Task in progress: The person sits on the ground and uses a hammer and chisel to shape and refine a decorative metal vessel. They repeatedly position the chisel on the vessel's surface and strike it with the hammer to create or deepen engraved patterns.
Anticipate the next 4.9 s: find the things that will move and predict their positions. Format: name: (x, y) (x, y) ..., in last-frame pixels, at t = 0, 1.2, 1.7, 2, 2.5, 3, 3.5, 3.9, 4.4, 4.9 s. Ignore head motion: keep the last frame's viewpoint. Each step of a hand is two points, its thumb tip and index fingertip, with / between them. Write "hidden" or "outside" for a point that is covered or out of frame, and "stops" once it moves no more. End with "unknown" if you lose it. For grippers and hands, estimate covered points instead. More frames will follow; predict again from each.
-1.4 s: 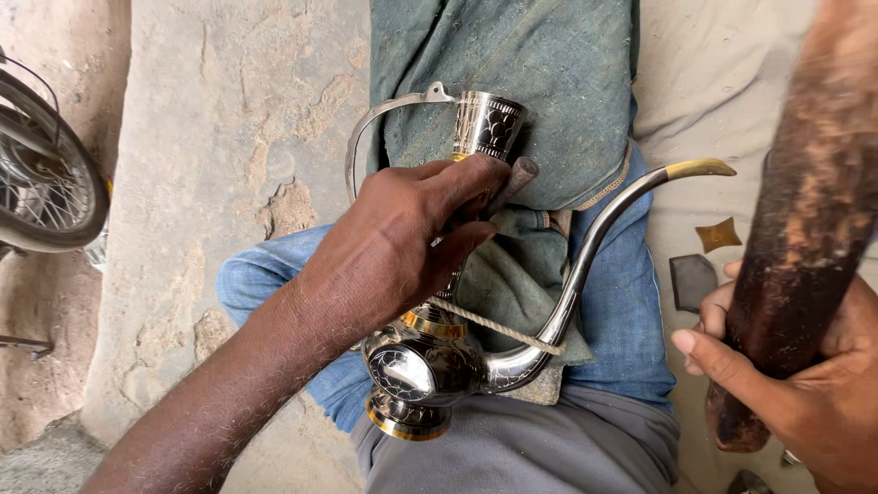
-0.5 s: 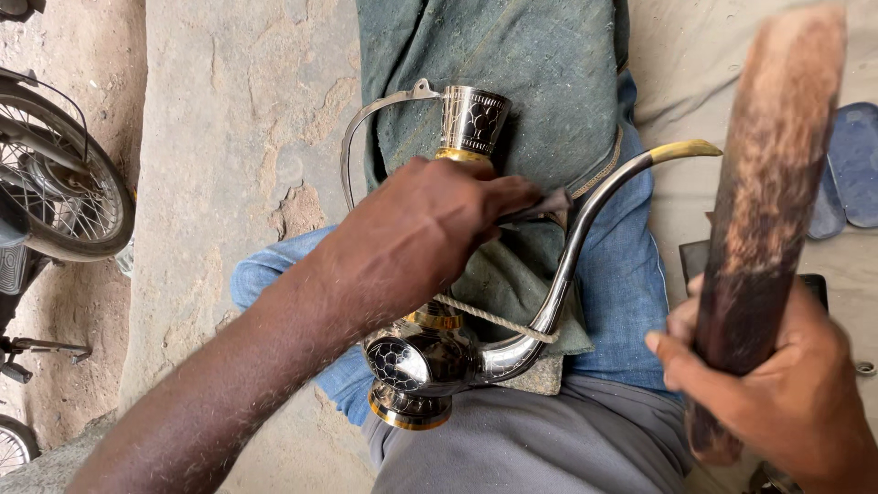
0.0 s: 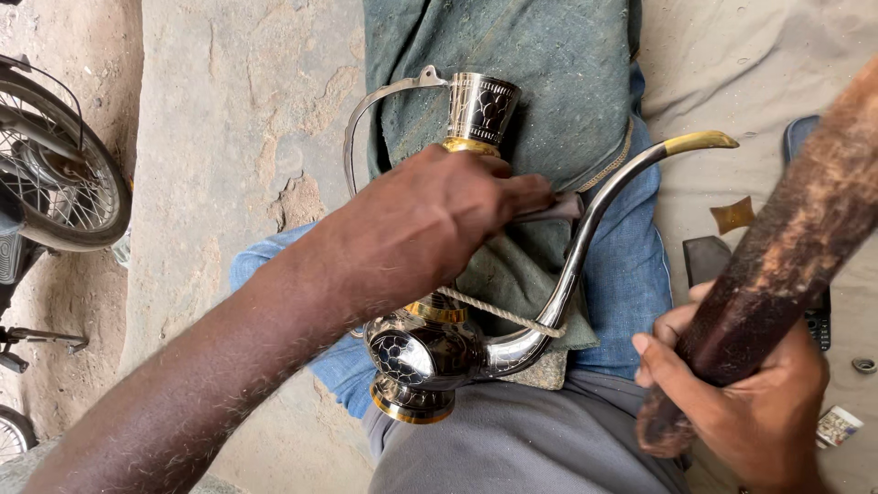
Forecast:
wooden mallet stick: (775, 261) (758, 217) (705, 269) (649, 301) (810, 201) (566, 226) (677, 169) (696, 155) (819, 292) outside
small metal chisel: (546, 210) (519, 197) (543, 202) (545, 209) (436, 216) (453, 245) (370, 261) (383, 280) (519, 178) (587, 197)
left hand: (504, 213)/(529, 196) (496, 233)/(516, 174) (486, 207)/(535, 178) (497, 210)/(545, 187) (459, 243)/(441, 201) (459, 254)/(452, 225) (401, 276)/(379, 249) (421, 312)/(407, 276) (507, 193)/(551, 137) (533, 175)/(620, 164)
right hand: (638, 344)/(674, 301) (709, 325)/(744, 281) (656, 356)/(686, 312) (636, 383)/(660, 335) (714, 323)/(748, 273) (674, 309)/(675, 180) (594, 267)/(624, 238) (602, 250)/(626, 221) (684, 336)/(762, 255) (712, 324)/(739, 299)

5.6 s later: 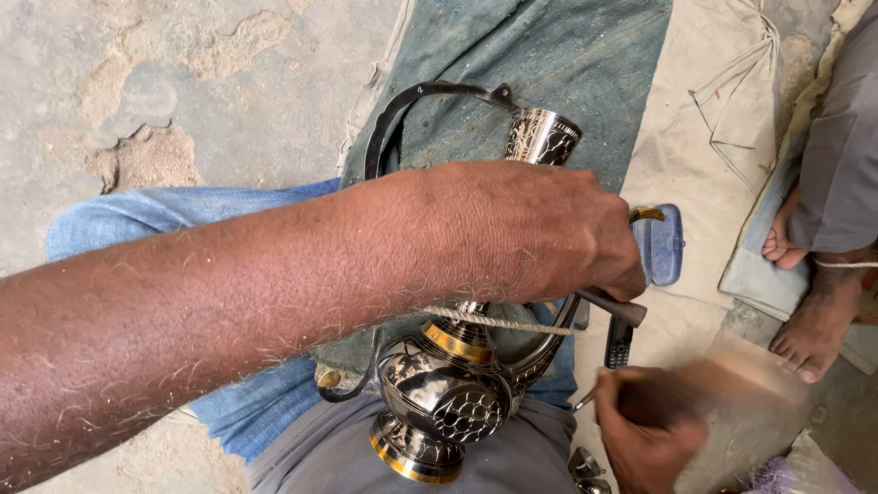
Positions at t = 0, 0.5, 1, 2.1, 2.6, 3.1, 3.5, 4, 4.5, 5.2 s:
wooden mallet stick: (693, 391) (744, 411) (695, 370) (732, 145) outside (863, 111) (863, 205) (820, 302) (709, 362) (758, 351)
small metal chisel: (606, 305) (589, 253) (588, 278) (524, 183) (483, 176) (479, 180) (557, 227) (591, 242) (599, 283) (579, 273)
left hand: (606, 270)/(628, 288) (551, 277)/(639, 234) (540, 292)/(628, 268) (520, 231)/(522, 169) (500, 226)/(474, 181) (499, 228)/(468, 190) (545, 266)/(573, 210) (558, 269)/(611, 217) (568, 269)/(615, 269) (541, 283)/(602, 254)
right hand: (603, 375)/(626, 374) (645, 386)/(686, 381) (645, 398)/(677, 391) (758, 203)/(754, 170) (761, 118)/(773, 104) (774, 115)/(787, 95) (801, 225)/(787, 213) (703, 373)/(738, 330) (647, 402)/(674, 385) (721, 405)/(748, 380)

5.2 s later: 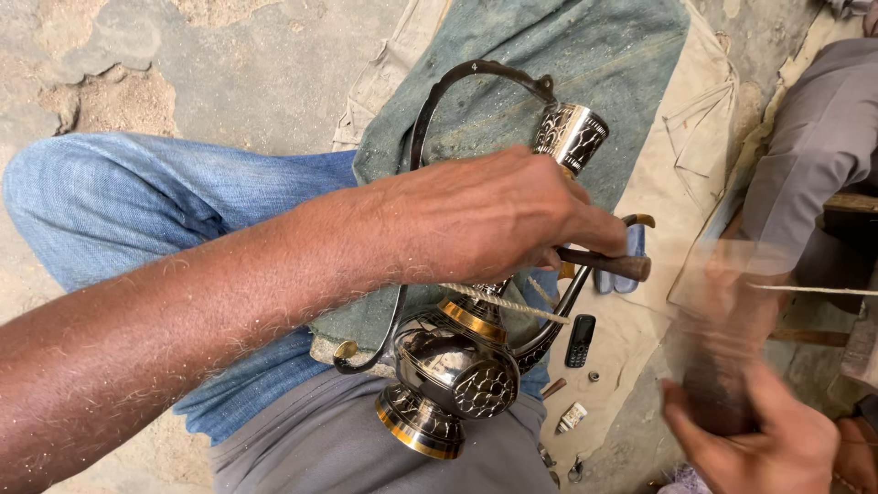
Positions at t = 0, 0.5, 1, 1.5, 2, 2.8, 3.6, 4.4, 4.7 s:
wooden mallet stick: (720, 350) (851, 307) (827, 96) (723, 96) (824, 247) (744, 362) (851, 302) (840, 346) (831, 343)
small metal chisel: (601, 262) (572, 215) (528, 172) (522, 164) (597, 232) (595, 272) (585, 224) (583, 253) (559, 147)
left hand: (563, 269)/(624, 246) (556, 251)/(598, 193) (529, 220)/(510, 181) (532, 211)/(523, 173) (564, 269)/(610, 222) (551, 287)/(625, 261) (556, 259)/(596, 204) (553, 275)/(609, 241) (543, 204)/(573, 143)
right hand: (686, 396)/(710, 375) (750, 373)/(738, 332) (736, 219)/(742, 177) (751, 204)/(766, 161) (720, 349)/(755, 309) (785, 406)/(780, 386) (737, 369)/(771, 333) (769, 318)/(791, 316) (738, 335)/(772, 308)

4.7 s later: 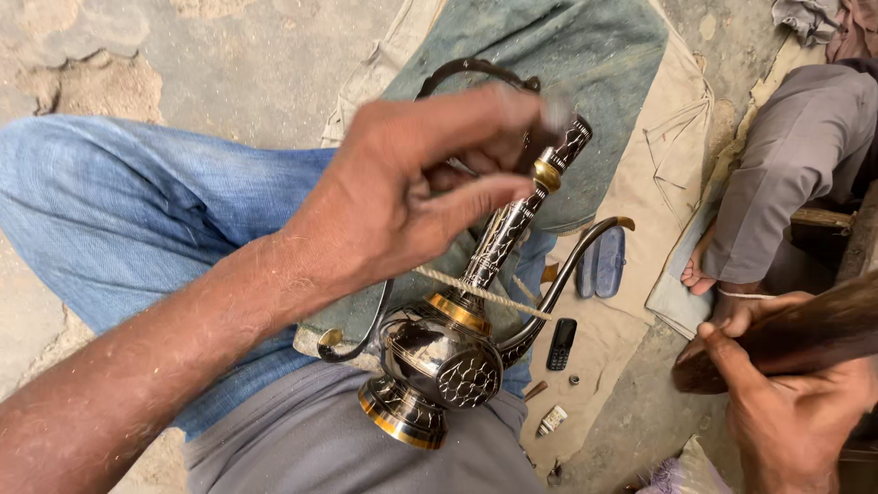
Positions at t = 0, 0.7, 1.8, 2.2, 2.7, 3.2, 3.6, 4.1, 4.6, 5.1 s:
wooden mallet stick: (789, 340) (826, 158) (811, 315) (725, 282) (745, 243) (711, 173) (787, 57) (834, 98) (810, 249) (744, 293)
small metal chisel: (538, 144) (514, 147) (580, 180) (587, 203) (579, 198) (549, 167) (503, 146) (488, 145) (456, 122) (585, 217)
left hand: (523, 198)/(551, 140) (520, 190)/(512, 142) (566, 219)/(609, 160) (563, 232)/(621, 189) (563, 232)/(603, 181) (534, 204)/(554, 147) (518, 192)/(496, 145) (509, 194)/(478, 165) (489, 176)/(465, 130) (560, 241)/(608, 197)
right hand: (706, 334)/(736, 308) (745, 259)/(759, 235) (722, 269)/(753, 215) (695, 337)/(752, 270) (718, 316)/(747, 265) (732, 227)/(734, 204) (702, 130)/(705, 105) (728, 116)/(734, 35) (763, 203)/(813, 158) (644, 357)/(681, 322)

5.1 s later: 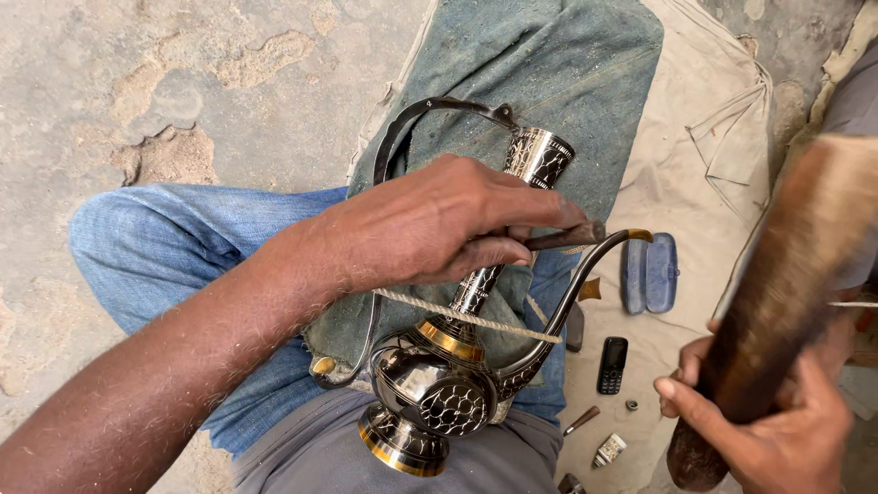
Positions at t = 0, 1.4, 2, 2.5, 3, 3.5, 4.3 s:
wooden mallet stick: (775, 309) (544, 360) stops
small metal chisel: (560, 239) (330, 233) (334, 238) (396, 134) (398, 182) (472, 276) (612, 453)
engraved metal ewer: (464, 307) (464, 307) (464, 315) (506, 218) (517, 224) (576, 247) (537, 230)
white rope loop: (466, 317) (466, 317) (509, 339) (573, 247) (516, 358) (382, 345) (519, 348)
left hand: (535, 266)/(583, 216) (352, 263)/(345, 223) (348, 261)/(359, 255) (414, 154)/(420, 159) (404, 190)/(397, 191) (455, 412)/(456, 396) (569, 466)/(583, 434)
right hand: (677, 384)/(718, 342) (581, 361)/(607, 326) (502, 388)/(546, 316) (527, 296)/(549, 249) (574, 269)/(583, 245) (602, 229)/(636, 202) (527, 370)/(531, 316)

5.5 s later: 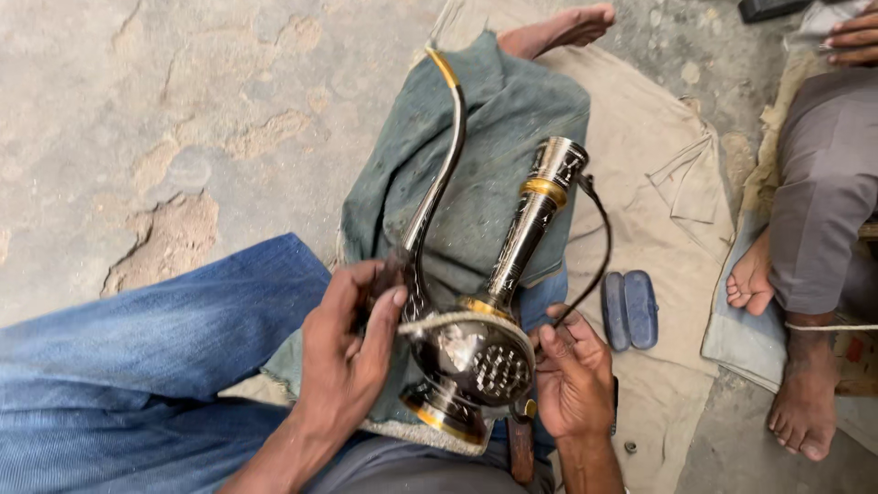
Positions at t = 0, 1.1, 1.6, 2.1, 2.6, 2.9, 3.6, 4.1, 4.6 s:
wooden mallet stick: (520, 446) (525, 388) (658, 325) (683, 182) (751, 169) (746, 169) (680, 197) (666, 212) (673, 206)
small metal chisel: (384, 281) (386, 257) (503, 217) (502, 211) (505, 212) (503, 212) (500, 208) (499, 199) (497, 202)
engraved metal ewer: (497, 291) (459, 276) stops
left hand: (395, 296)/(389, 279) (401, 285)/(405, 233) (491, 255)/(512, 199) (498, 252)/(504, 197) (496, 248)/(507, 191) (493, 252)/(503, 195) (497, 242)/(503, 186) (491, 240)/(492, 181) (482, 235)/(491, 184)
right hand: (542, 328)/(546, 310) (520, 412)/(525, 333) (611, 386)/(635, 324) (675, 270)/(694, 227) (709, 284)/(708, 249) (710, 285)/(731, 271) (705, 268)/(711, 221) (707, 275)/(688, 221) (717, 249)/(703, 233)

